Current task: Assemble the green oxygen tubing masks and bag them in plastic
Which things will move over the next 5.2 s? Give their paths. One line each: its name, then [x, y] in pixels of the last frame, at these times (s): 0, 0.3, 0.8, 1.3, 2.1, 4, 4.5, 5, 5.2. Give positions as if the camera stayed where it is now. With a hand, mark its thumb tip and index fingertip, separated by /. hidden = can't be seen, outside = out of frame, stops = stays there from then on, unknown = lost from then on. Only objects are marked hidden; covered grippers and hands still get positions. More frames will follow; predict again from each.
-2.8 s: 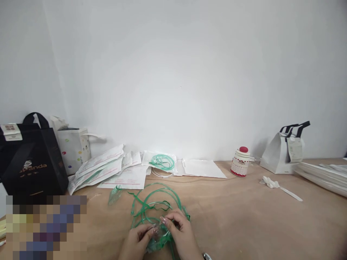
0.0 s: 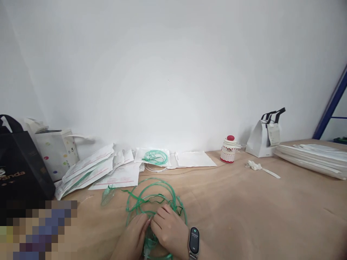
clear oxygen mask with green strap: [150, 235] [148, 221] [149, 211] [151, 208] [144, 215] [128, 202] [126, 200] [131, 197] [134, 196]
loose coil of green oxygen tubing: [157, 213] [157, 213] [157, 213] [157, 213] [157, 213] [160, 210] [173, 208] stops
right hand: [151, 225]/[153, 228] [151, 223]/[150, 215] [153, 218]/[156, 222] [158, 213]/[155, 214] [156, 217]/[148, 207] [165, 188]/[162, 190] [120, 193]/[114, 181] [161, 166]/[162, 167] [156, 169]/[161, 168]

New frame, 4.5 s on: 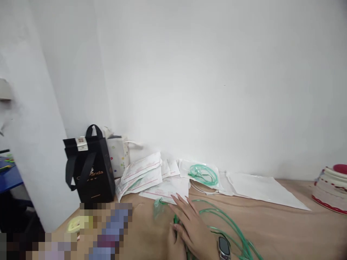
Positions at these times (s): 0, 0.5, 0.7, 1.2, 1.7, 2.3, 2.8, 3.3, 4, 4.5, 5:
clear oxygen mask with green strap: [176, 225] [181, 223] [184, 224] [182, 225] [201, 259] [206, 256] [206, 256] [198, 254] outside outside outside
left hand: [182, 221]/[180, 213] [185, 223]/[177, 212] [186, 224]/[180, 214] [185, 225]/[180, 219] [211, 258]/outside outside outside [192, 250]/[193, 240] outside/[215, 256] [208, 259]/[200, 244] [205, 256]/[202, 259]
right hand: [177, 221]/[170, 204] [212, 191]/[212, 191] [205, 192]/[211, 192] unknown

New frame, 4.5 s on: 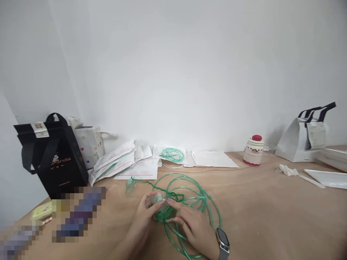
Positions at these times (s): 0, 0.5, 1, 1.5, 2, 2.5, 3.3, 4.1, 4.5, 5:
clear oxygen mask with green strap: [159, 206] [160, 204] [162, 207] [163, 209] [165, 208] [166, 212] [165, 209] [167, 203] [168, 205] [169, 206]
metal nose clip strip: [167, 201] [177, 201] [172, 216] [171, 216] [172, 214] [169, 225] [171, 221] [174, 210] [176, 211] [176, 210]
left hand: [162, 199]/[159, 195] [160, 198]/[159, 201] [165, 199]/[159, 206] [167, 203]/[160, 208] [172, 213]/[164, 207] [167, 217]/[168, 208] [168, 215]/[171, 210] [169, 207]/[170, 206] [171, 209]/[171, 209] [174, 213]/[173, 214]
right hand: [177, 216]/[170, 220] [181, 198]/[185, 212] [173, 210]/[181, 226] [174, 210]/[182, 225] [175, 207]/[184, 223] [177, 202]/[172, 209] [178, 203]/[178, 215] [178, 204]/[177, 211] [180, 200]/[179, 212] [180, 201]/[186, 217]

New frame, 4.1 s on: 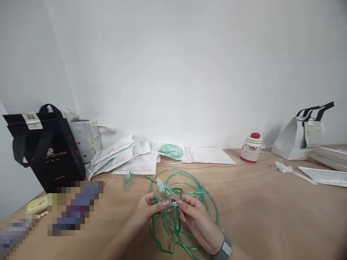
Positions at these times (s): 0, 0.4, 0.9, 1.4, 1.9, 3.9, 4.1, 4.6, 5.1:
clear oxygen mask with green strap: [166, 197] [168, 199] [168, 200] [169, 200] [168, 203] [169, 204] [170, 205] [170, 200] [170, 201]
metal nose clip strip: [173, 204] [175, 205] [176, 204] [177, 205] [176, 208] [178, 211] [177, 209] [174, 205] [173, 207]
left hand: [168, 201]/[169, 200] [171, 203]/[170, 203] [173, 206]/[172, 208] [174, 208]/[173, 210] [175, 212]/[174, 212] [175, 213]/[175, 213] [174, 211]/[176, 214] [165, 197]/[168, 206] [170, 201]/[173, 205]
right hand: [177, 198]/[176, 205] [180, 194]/[178, 206] [179, 195]/[185, 211] [180, 195]/[188, 211] [178, 197]/[187, 209] [180, 200]/[179, 206] [179, 203]/[179, 207] [180, 200]/[182, 206] [177, 201]/[178, 205]

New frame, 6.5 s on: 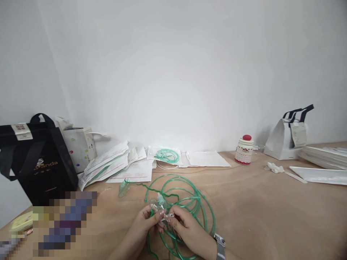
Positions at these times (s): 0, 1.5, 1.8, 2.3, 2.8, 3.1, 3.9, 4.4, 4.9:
metal nose clip strip: [168, 217] [167, 215] [167, 216] [169, 213] [173, 228] [174, 222] [172, 217] [172, 216] [172, 223]
left hand: [164, 210]/[163, 216] [163, 209]/[168, 214] [163, 208]/[168, 217] [164, 212]/[165, 211] [169, 225]/[170, 224] [170, 220]/[170, 220] [168, 214]/[167, 221] [169, 215]/[170, 222] [169, 222]/[172, 231]
right hand: [167, 215]/[170, 226] [169, 207]/[174, 226] [169, 208]/[174, 228] [173, 199]/[168, 222] [177, 208]/[176, 214] [177, 205]/[179, 213] [172, 206]/[172, 220] [173, 206]/[172, 221] [174, 208]/[173, 217]

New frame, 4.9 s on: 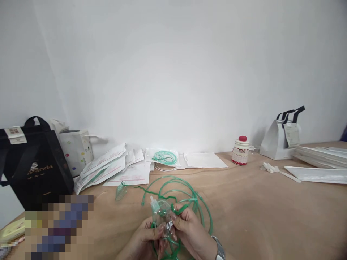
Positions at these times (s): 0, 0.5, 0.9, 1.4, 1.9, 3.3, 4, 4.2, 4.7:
clear oxygen mask with green strap: [162, 216] [162, 209] [161, 210] [162, 211] [159, 212] [158, 205] [160, 210] [160, 220] [162, 208]
metal nose clip strip: [169, 225] [165, 218] [166, 219] [168, 220] [168, 221] [162, 212] [169, 207] [166, 207] [167, 190]
left hand: [165, 225]/[169, 234] [162, 216]/[163, 225] [163, 216]/[163, 227] [165, 218]/[167, 223] [164, 219]/[164, 229] [159, 211]/[160, 216] [152, 203]/[158, 197] [154, 206]/[157, 206] [165, 188]/[169, 198]
right hand: [170, 210]/[169, 219] [168, 207]/[166, 223] [168, 208]/[167, 226] [168, 207]/[170, 218] [169, 208]/[169, 224] [166, 215]/[165, 213] [168, 210]/[168, 211] [167, 209]/[163, 207] [170, 191]/[171, 166]

